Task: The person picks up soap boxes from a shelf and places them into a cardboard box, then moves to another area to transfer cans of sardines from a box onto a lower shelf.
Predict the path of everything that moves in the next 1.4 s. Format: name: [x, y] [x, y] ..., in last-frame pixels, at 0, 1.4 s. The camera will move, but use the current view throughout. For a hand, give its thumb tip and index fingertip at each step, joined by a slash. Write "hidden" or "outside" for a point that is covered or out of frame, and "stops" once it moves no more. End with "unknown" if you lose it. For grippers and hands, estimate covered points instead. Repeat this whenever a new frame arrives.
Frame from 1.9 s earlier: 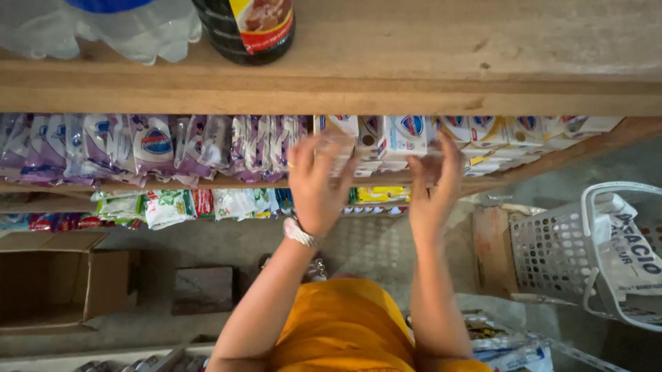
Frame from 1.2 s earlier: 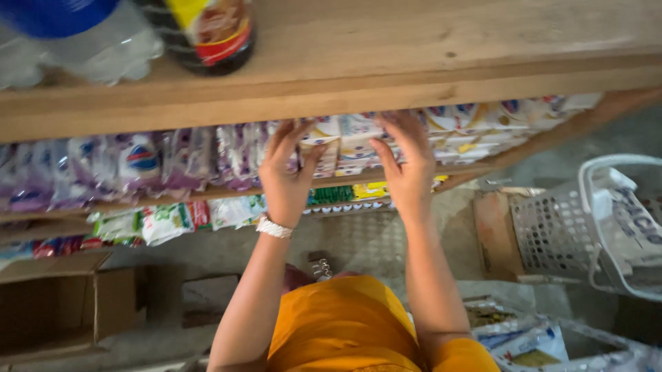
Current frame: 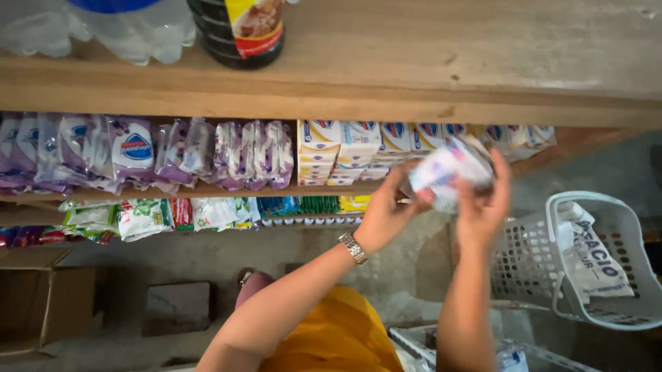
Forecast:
left hand: [430, 198]/[420, 166] [91, 350]/[97, 342]
right hand: [455, 182]/[489, 152] [87, 322]/[82, 324]

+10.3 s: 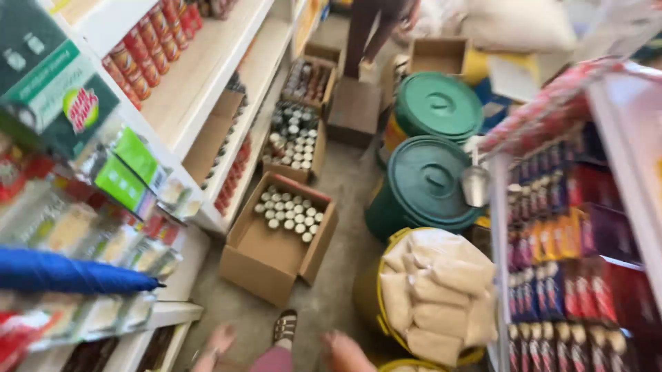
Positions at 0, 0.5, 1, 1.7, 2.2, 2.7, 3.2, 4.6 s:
left hand: [250, 317]/[247, 307] [278, 266]/[275, 262] [288, 255]/[283, 256] [292, 224]/[287, 228] [323, 136]/[317, 137] [340, 164]/[336, 167] [347, 159]/[348, 159] [297, 114]/[293, 115]

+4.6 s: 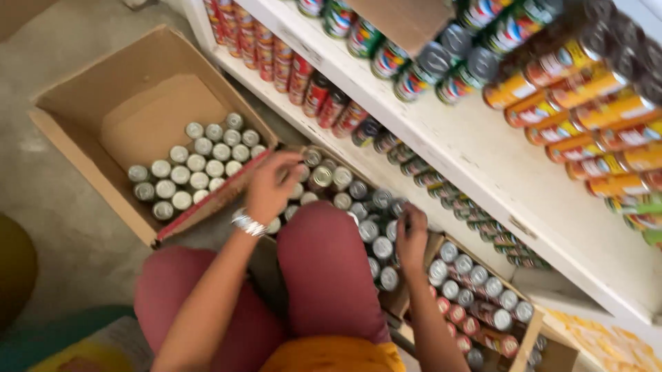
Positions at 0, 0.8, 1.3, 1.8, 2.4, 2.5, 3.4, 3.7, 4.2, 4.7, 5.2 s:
green Uni-Pak sardine can: hidden hidden [397, 193] [382, 182] [419, 19] [421, 16] outside outside stops
green Uni-Pak sardine can: hidden [400, 200] [423, 219] [424, 207] [483, 44] [475, 31] [453, 12] outside stops
green Uni-Pak sardine can: hidden hidden hidden hidden hidden hidden hidden hidden hidden [380, 230] [387, 219]
left hand: [301, 169]/[300, 160] [377, 190]/[383, 178] [393, 206]/[390, 180] [379, 170]/[384, 172] [432, 43]/outside [428, 38]/outside [414, 19]/outside [417, 76]/[414, 45] [389, 210]/[390, 202] [378, 213]/[382, 205] [385, 219]/[369, 199]
right hand: [400, 220]/[403, 206] [390, 208]/[399, 188] [415, 219]/[428, 204] [427, 203]/[413, 191] [457, 53]/[490, 28] [445, 41]/[486, 17] [431, 35]/[469, 13] [445, 100]/[468, 71] [383, 235]/[387, 221] [372, 239]/[384, 218] [376, 226]/[373, 223]

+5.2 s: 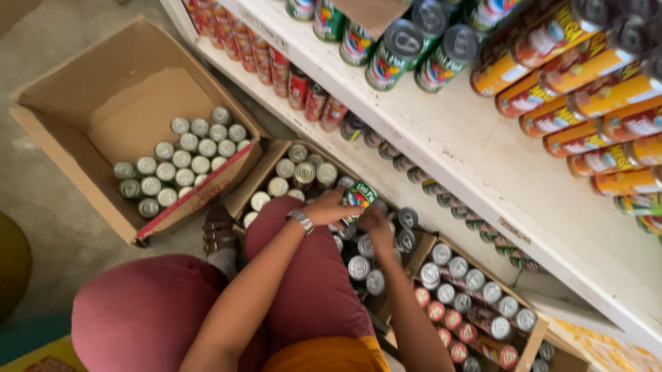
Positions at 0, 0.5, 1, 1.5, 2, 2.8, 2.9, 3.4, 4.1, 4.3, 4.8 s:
green Uni-Pak sardine can: [357, 200] [417, 198] [398, 44] outside outside outside outside outside outside stops
green Uni-Pak sardine can: [376, 212] [362, 217] [350, 222] [370, 195] outside outside outside outside outside stops
left hand: [363, 213]/[350, 191] [399, 221]/[413, 192] [387, 53]/[405, 53] [380, 16]/outside outside outside outside outside [365, 142]/[362, 131] [382, 191]/[383, 182] [358, 214]/[366, 204]
right hand: [364, 220]/[362, 216] [340, 227]/[346, 203] [352, 229]/[365, 214] [364, 200]/[386, 174] [384, 24]/outside [366, 14]/outside [372, 13]/outside [373, 16]/outside [381, 210]/[383, 196] [376, 232]/[375, 211] [377, 247]/[376, 219]

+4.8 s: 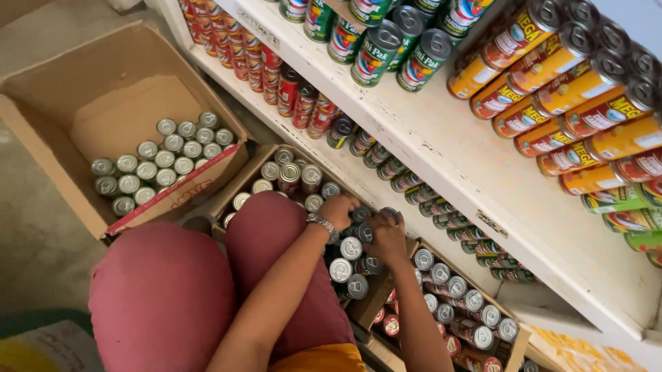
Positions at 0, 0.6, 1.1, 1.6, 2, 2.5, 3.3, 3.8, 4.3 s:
green Uni-Pak sardine can: [359, 215] [373, 201] [393, 202] [395, 168] [423, 119] [430, 121] [442, 15] outside outside
green Uni-Pak sardine can: [388, 219] [383, 222] [400, 224] [477, 178] [476, 165] [460, 151] [465, 50] [460, 32] [458, 33]
left hand: [349, 215]/[357, 206] [368, 218]/[362, 197] [375, 215]/[387, 200] [395, 192]/[396, 168] [425, 148]/[416, 118] [426, 144]/[428, 105] [432, 48]/outside [423, 32]/outside [421, 31]/outside
right hand: [368, 248]/[367, 220] [369, 233]/[401, 220] [385, 229]/[409, 206] [467, 181]/[530, 161] [455, 172]/[519, 147] [439, 166]/[465, 155] [440, 68]/[461, 62] [429, 58]/[464, 40] [422, 65]/[473, 38]

